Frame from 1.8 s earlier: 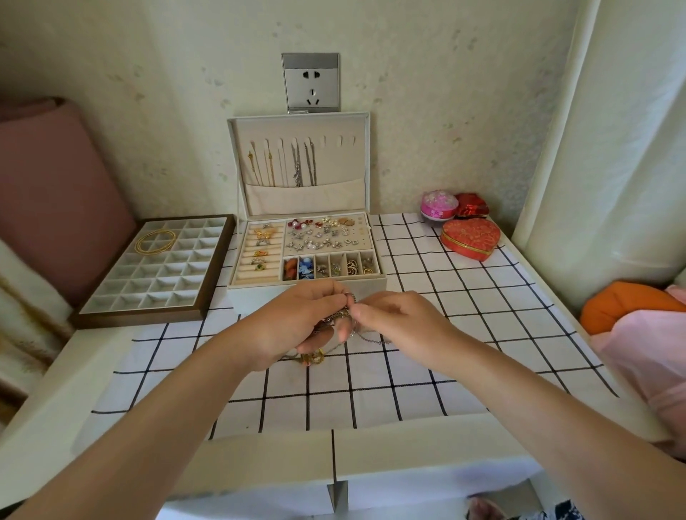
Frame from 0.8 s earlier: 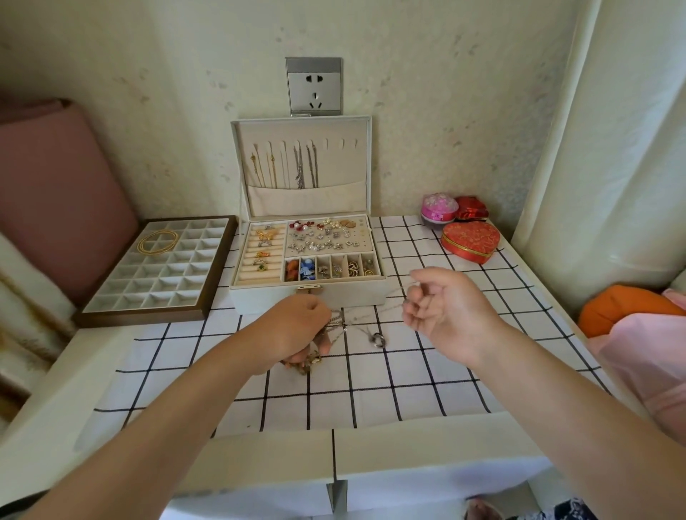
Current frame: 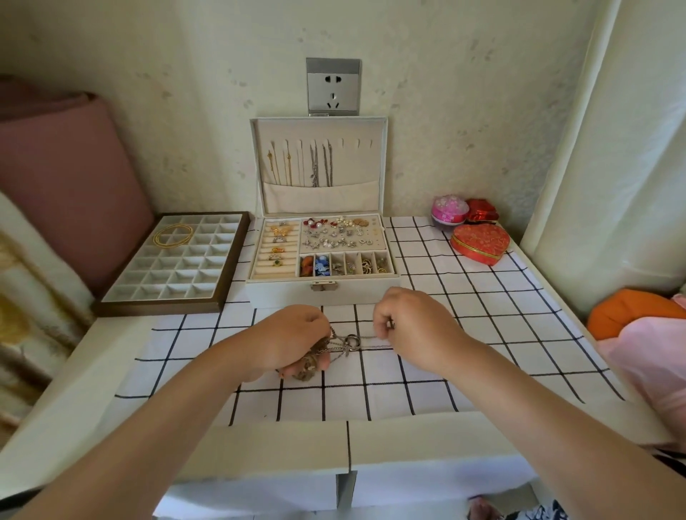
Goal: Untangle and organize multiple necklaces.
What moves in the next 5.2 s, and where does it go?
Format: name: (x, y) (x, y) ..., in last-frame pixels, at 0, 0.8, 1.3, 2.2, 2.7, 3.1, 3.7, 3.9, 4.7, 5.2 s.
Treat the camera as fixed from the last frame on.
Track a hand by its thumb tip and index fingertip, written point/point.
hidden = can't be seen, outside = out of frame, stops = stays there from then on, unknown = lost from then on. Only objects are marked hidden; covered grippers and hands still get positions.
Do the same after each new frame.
tangled bunch of necklaces: (327, 348) (294, 362) (293, 338) (328, 342) (337, 346) (339, 348) (311, 354) (301, 356) (305, 375) (287, 353)
left hand: (320, 325)/(328, 340) (295, 330)/(305, 342) (293, 299)/(308, 303) (308, 311)/(313, 319) (325, 350)/(334, 333) (346, 349)/(341, 341) (287, 343)/(284, 354) (271, 346)/(267, 353) (299, 362)/(302, 359) (265, 330)/(266, 333)
right hand: (392, 330)/(377, 341) (325, 352)/(332, 347) (427, 253)/(416, 259) (434, 301)/(433, 314) (390, 324)/(379, 316) (352, 342)/(354, 350) (355, 349)/(365, 358) (351, 349)/(359, 360) (325, 357)/(329, 354) (379, 301)/(379, 308)

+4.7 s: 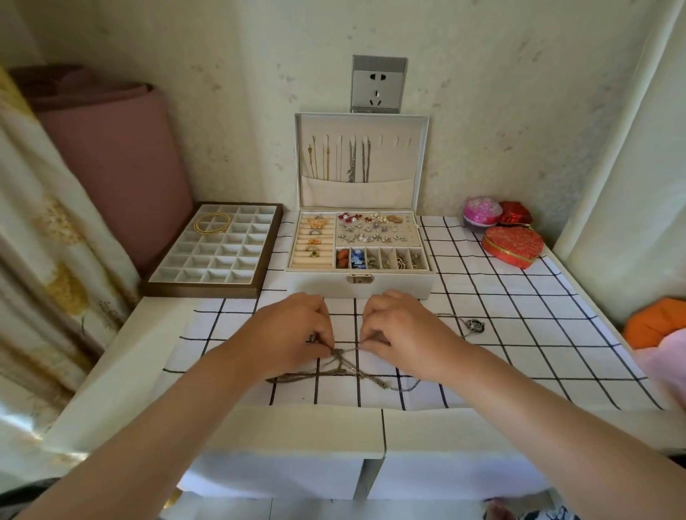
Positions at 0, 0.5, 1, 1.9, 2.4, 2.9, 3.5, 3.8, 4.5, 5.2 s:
tangled bunch of necklaces: (340, 362) (323, 341) (357, 323) (335, 345) (338, 344) (347, 311) (353, 314) (356, 307) (335, 324) (338, 322)
left hand: (335, 350)/(337, 347) (302, 318)/(304, 320) (348, 323)/(346, 319) (338, 346)/(335, 314) (340, 321)/(345, 329) (335, 294)/(343, 304) (366, 320)/(362, 303) (353, 298)/(365, 306) (341, 288)/(356, 293) (349, 285)/(358, 294)
right hand: (360, 346)/(363, 345) (414, 296)/(413, 303) (377, 323)/(371, 319) (370, 345)/(368, 349) (354, 333)/(355, 341) (361, 294)/(361, 310) (367, 288)/(363, 300) (372, 276)/(368, 287) (374, 279)/(366, 292) (372, 289)/(364, 293)

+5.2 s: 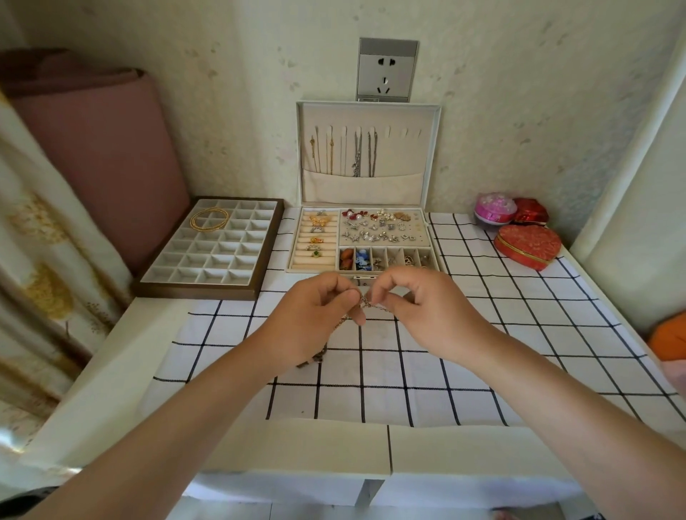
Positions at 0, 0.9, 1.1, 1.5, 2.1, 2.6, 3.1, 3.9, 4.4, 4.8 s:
tangled bunch of necklaces: (341, 330) (365, 313) (369, 311) (354, 323) (363, 318) (362, 309) (349, 334) (330, 340) (335, 343) (346, 347)
left hand: (354, 290)/(363, 300) (360, 301)/(362, 312) (360, 298)/(367, 314) (353, 299)/(360, 315) (358, 299)/(361, 314) (352, 301)/(354, 311) (353, 299)/(367, 297) (354, 298)/(366, 309) (362, 297)/(371, 304) (358, 288)/(371, 319)
right hand: (379, 294)/(370, 299) (376, 304)/(374, 308) (379, 298)/(374, 299) (370, 311)/(370, 316) (373, 312)/(363, 324) (381, 291)/(374, 310) (378, 291)/(370, 310) (369, 302)/(370, 296) (366, 298)/(363, 293) (381, 296)/(403, 315)

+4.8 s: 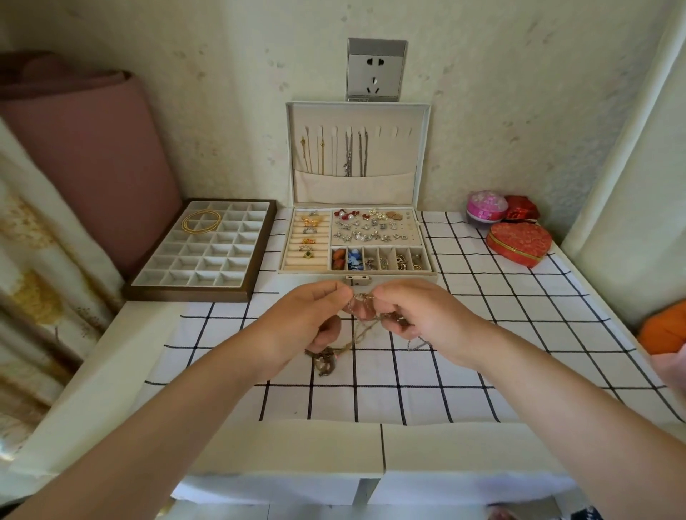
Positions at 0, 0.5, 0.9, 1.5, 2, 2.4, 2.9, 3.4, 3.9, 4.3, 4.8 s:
tangled bunch of necklaces: (338, 347) (343, 350) (350, 350) (352, 350) (348, 347) (350, 347) stops
left hand: (349, 288)/(362, 318) (339, 279)/(349, 297) (343, 282)/(356, 300) (352, 297)/(357, 313) (348, 288)/(356, 295) (352, 289)/(362, 296) (347, 288)/(362, 307) (351, 288)/(357, 316) (360, 297)/(362, 292) (357, 295)/(362, 297) (370, 302)/(371, 304)
right hand: (372, 295)/(394, 314) (376, 282)/(379, 302) (383, 282)/(365, 290) (368, 291)/(365, 297) (373, 288)/(366, 307) (373, 280)/(361, 296) (372, 287)/(367, 282) (360, 300)/(357, 294) (370, 288)/(362, 299) (366, 297)/(360, 291) (369, 298)/(362, 308)

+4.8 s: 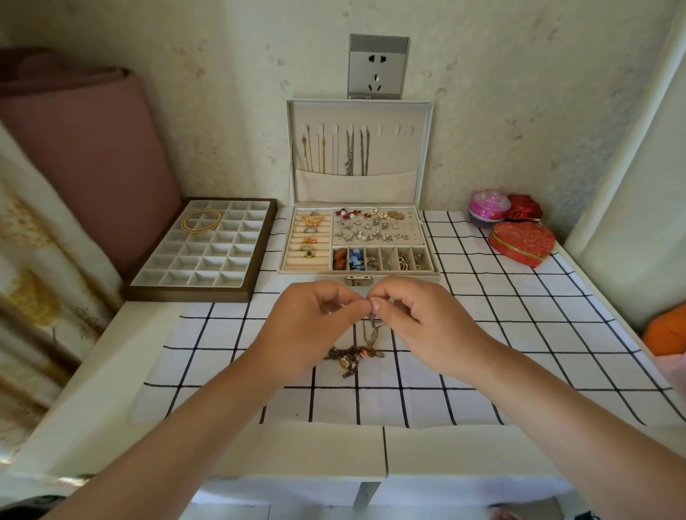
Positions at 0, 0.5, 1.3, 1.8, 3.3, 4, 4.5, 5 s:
left hand: (372, 303)/(373, 305) (357, 307)/(358, 319) (359, 305)/(367, 311) (362, 301)/(370, 306) (362, 298)/(374, 313) (353, 298)/(363, 311) (366, 302)/(373, 305) (355, 298)/(368, 296)

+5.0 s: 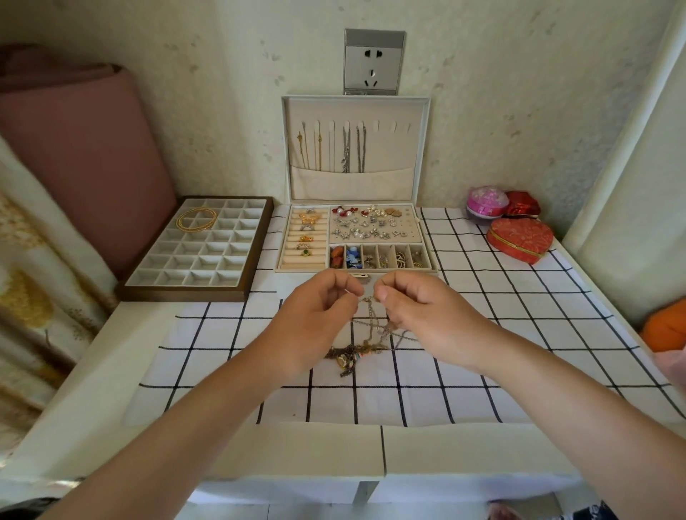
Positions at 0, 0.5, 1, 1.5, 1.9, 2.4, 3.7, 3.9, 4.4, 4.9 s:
tangled bunch of necklaces: (360, 346) (362, 348) (378, 337) (379, 325) (392, 322) (427, 324) (418, 339) (424, 330) (422, 337) (439, 338)
left hand: (352, 297)/(365, 294) (357, 317)/(363, 325) (345, 279)/(345, 288) (346, 301)/(348, 312) (323, 289)/(293, 309) (309, 303)/(297, 328) (406, 321)/(402, 327) (395, 298)/(397, 304) (402, 300)/(404, 314) (428, 320)/(416, 309)
right hand: (376, 289)/(375, 306) (381, 295)/(397, 322) (390, 273)/(408, 286) (418, 260)/(419, 257) (440, 223)/(445, 271) (419, 290)/(423, 311) (421, 327)/(424, 336) (421, 301)/(416, 313) (412, 306)/(414, 320) (420, 287)/(416, 301)

